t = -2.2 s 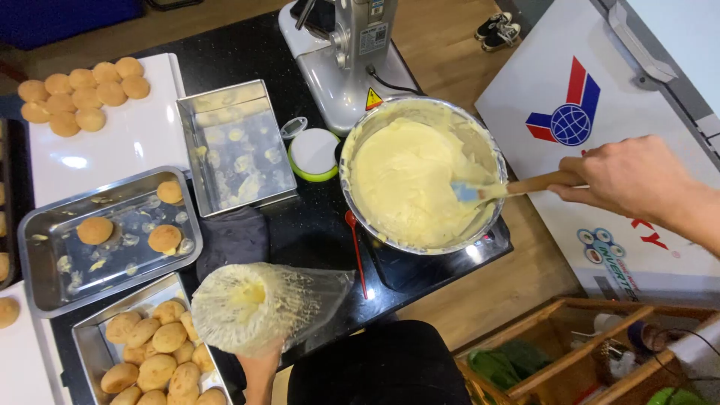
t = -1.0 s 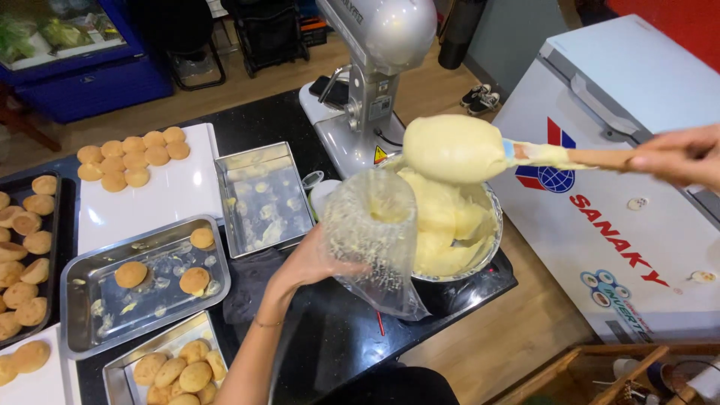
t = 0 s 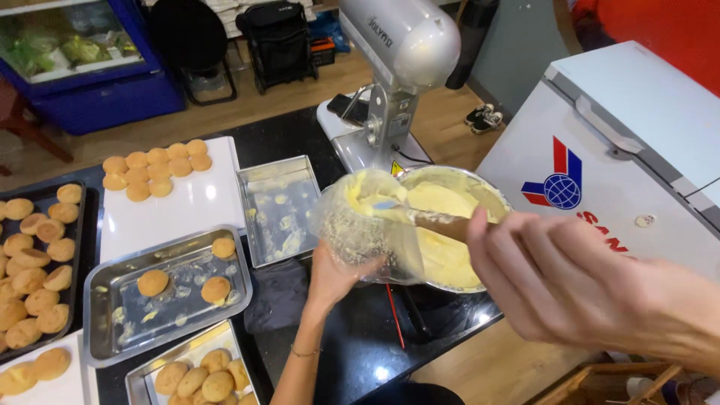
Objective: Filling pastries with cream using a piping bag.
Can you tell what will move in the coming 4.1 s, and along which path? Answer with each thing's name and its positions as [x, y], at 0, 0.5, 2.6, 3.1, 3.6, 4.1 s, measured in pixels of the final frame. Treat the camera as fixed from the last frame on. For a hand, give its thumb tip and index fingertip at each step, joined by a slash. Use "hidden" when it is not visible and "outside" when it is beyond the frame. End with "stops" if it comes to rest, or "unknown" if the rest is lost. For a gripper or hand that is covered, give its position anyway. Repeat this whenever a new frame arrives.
blue spatula with wooden handle: [439, 224] [569, 173] hidden [464, 230] [556, 166] [519, 245]
clear plastic piping bag: [369, 227] [314, 260] [423, 252] [386, 234] [315, 266] [297, 329]
tall clear plastic cup: [358, 223] [294, 259] [414, 238] [376, 228] [291, 262] [271, 328]
left hand: [385, 259]/[355, 215] [336, 295]/[305, 258] [420, 282]/[404, 208] [402, 268]/[373, 226] [336, 304]/[303, 265] [319, 358]/[292, 319]
right hand: [513, 234]/[501, 202] [639, 184]/[651, 175] unknown

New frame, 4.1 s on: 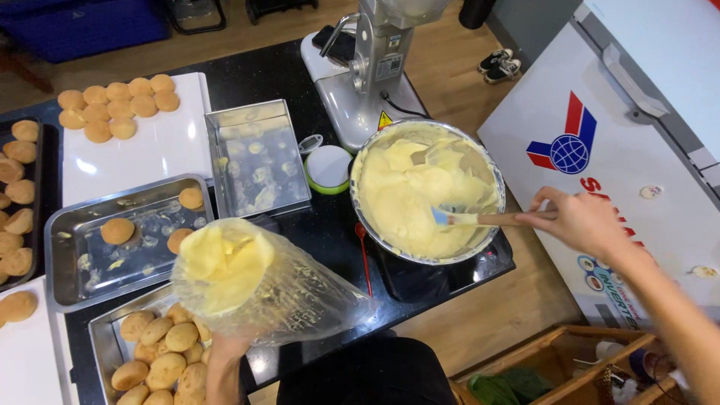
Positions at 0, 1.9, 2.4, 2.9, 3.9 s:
blue spatula with wooden handle: [495, 219] hidden [526, 177] [471, 206] [471, 206]
clear plastic piping bag: [259, 283] [330, 204] [296, 266] [314, 284] [255, 208]
tall clear plastic cup: [228, 281] [319, 199] [278, 270] [304, 291] [292, 273]
left hand: [277, 313]/[255, 273] [348, 239]/[317, 200] [315, 290]/[289, 260] [316, 313]/[287, 292] [147, 187]/[174, 157]

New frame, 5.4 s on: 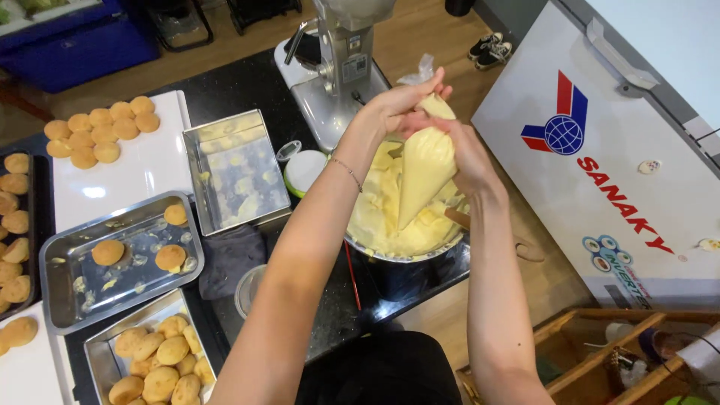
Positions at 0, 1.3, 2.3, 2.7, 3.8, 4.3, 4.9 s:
clear plastic piping bag: [425, 166] [473, 216] hidden hidden [159, 318] [132, 324] [128, 317]
tall clear plastic cup: [254, 291] [254, 291] [268, 250] [274, 232] stops
round golden puff pastry: hidden hidden hidden [115, 403] [55, 362] [55, 349] [58, 345]
left hand: [441, 69]/[441, 96] [451, 258]/[477, 193] [277, 311]/[234, 276] outside/[123, 404] [24, 381]/[59, 352] [32, 368]/[60, 348] [33, 357]/[72, 329]
right hand: [437, 117]/[409, 124] [458, 201]/[458, 188] unknown

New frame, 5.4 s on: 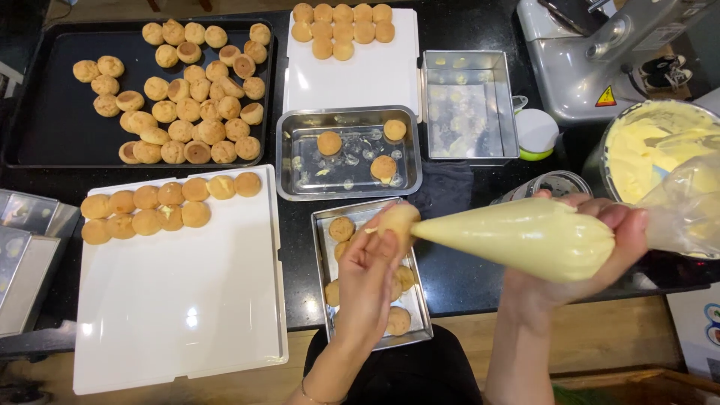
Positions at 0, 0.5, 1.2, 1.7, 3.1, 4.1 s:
clear plastic piping bag: [533, 236] [577, 243] [589, 250] outside outside hidden
round golden puff pastry: [397, 225] [491, 229] [485, 232] [669, 190] [639, 126] [221, 207]
left hand: [391, 233]/[398, 209] [466, 230]/[468, 199] [457, 224]/[468, 201] [624, 177]/[638, 163] [628, 143]/[616, 114] [241, 208]/[207, 195]
right hand: [639, 223]/[591, 238] [656, 239]/[630, 216] [681, 243]/[652, 223] outside outside unknown

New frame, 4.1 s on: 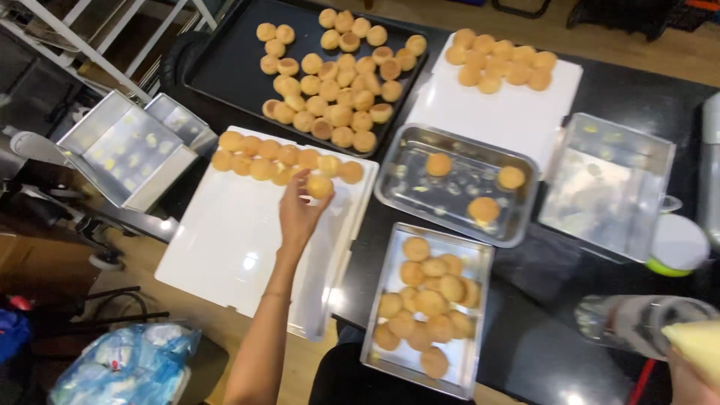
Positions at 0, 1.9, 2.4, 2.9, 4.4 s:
clear plastic piping bag: hidden [641, 313] outside outside outside
round golden puff pastry: [318, 186] [454, 77] stops
round golden puff pastry: hidden hidden [438, 254] [456, 254] [498, 316]
left hand: [333, 192]/[310, 171] [446, 96]/[432, 60] [424, 253]/[442, 243] [437, 254]/[451, 249] [489, 326]/[497, 292]

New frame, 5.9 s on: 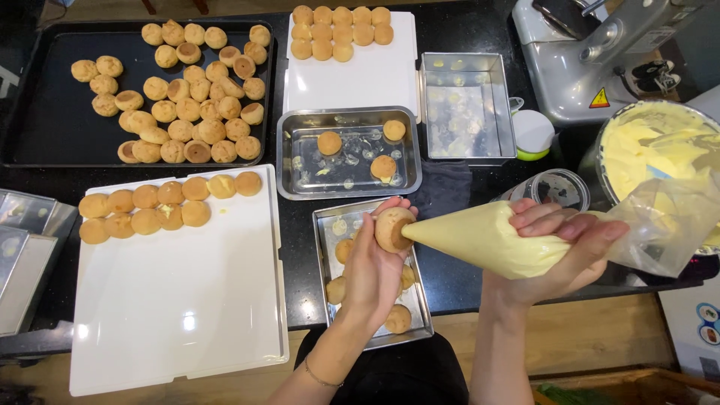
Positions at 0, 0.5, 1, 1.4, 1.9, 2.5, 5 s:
clear plastic piping bag: [497, 239] [474, 222] [469, 208] [474, 202] [601, 250] outside hidden
round golden puff pastry: [394, 228] [375, 218] [369, 207] [358, 217] [493, 200] outside [234, 189]
left hand: [364, 214]/[397, 198] [355, 210]/[370, 187] [367, 207]/[362, 185] [325, 214]/[356, 194] [478, 189]/[497, 172] outside [247, 203]/[221, 173]
right hand: [625, 234]/[558, 239] [593, 211]/[545, 207] [581, 191]/[538, 193] [587, 183]/[538, 188] outside/[700, 275] outside unknown

